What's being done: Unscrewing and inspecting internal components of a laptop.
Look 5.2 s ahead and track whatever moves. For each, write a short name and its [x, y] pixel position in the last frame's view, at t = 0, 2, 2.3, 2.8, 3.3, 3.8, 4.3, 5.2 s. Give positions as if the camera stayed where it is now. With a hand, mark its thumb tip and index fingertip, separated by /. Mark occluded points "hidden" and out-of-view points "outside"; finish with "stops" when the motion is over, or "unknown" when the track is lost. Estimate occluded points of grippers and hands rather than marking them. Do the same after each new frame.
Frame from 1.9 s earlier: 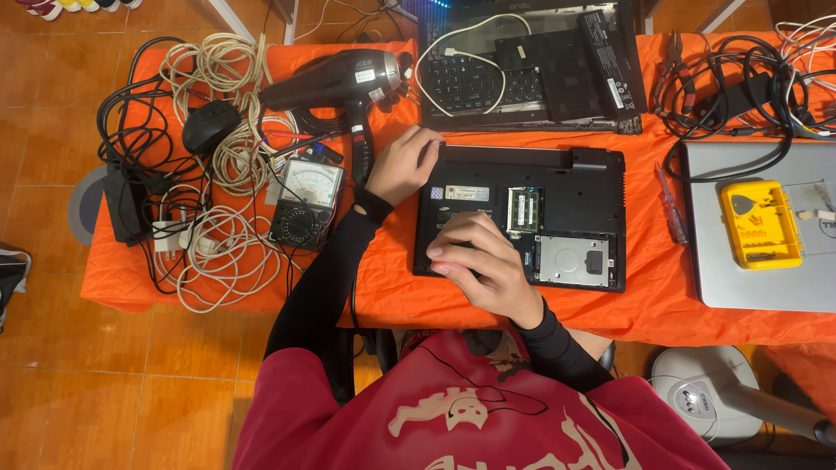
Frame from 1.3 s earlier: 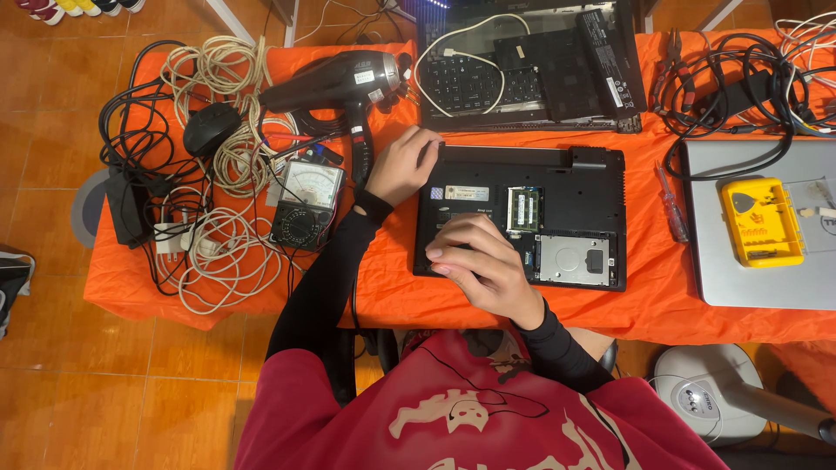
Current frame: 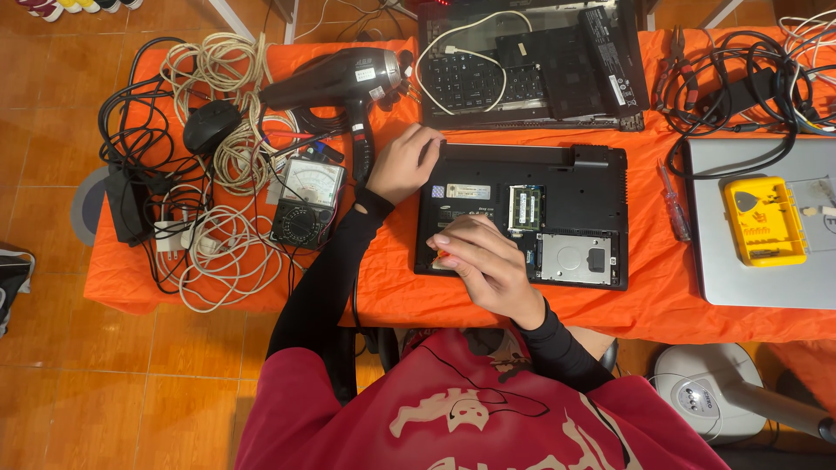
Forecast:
small screwdriver with yellow and red handle: [443, 255] [464, 241] [454, 237] [457, 236] [458, 239] [458, 244] stops
left hand: [436, 144]/[440, 139] [440, 158]/[436, 162] [437, 149]/[438, 148] [439, 140]/[442, 137] [440, 144]/[440, 142] stops
right hand: [441, 260]/[436, 237] [472, 247]/[477, 217] [462, 237]/[458, 213] [462, 234]/[456, 212] [461, 236]/[457, 212] [460, 243]/[456, 220] [459, 245]/[452, 220] [454, 248]/[450, 222]

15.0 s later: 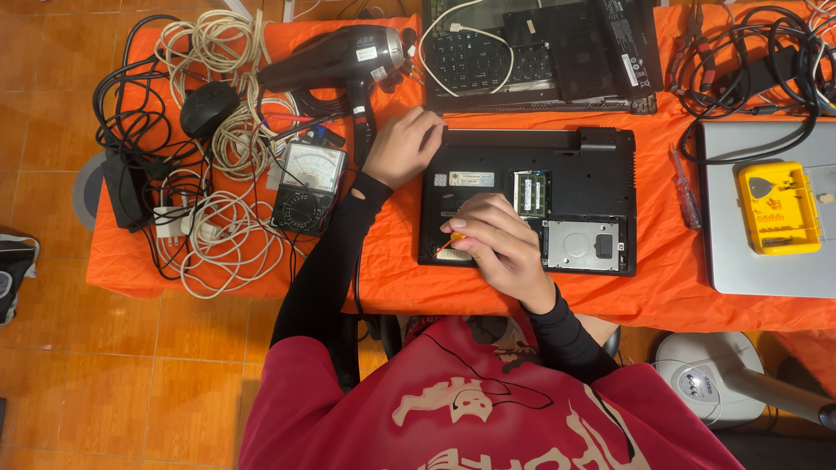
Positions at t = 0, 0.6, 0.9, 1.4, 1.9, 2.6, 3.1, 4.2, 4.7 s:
small screwdriver with yellow and red handle: [453, 238] [453, 238] [453, 238] [452, 239] [443, 254] [441, 255] [442, 255] [441, 254] [447, 246]
right hand: [452, 242]/[450, 221] [452, 243]/[450, 221] [451, 242]/[451, 222] [448, 244]/[450, 225] [442, 257]/[436, 241] [439, 260]/[433, 242] [439, 259]/[433, 241] [438, 262]/[430, 246] [434, 265]/[428, 249]

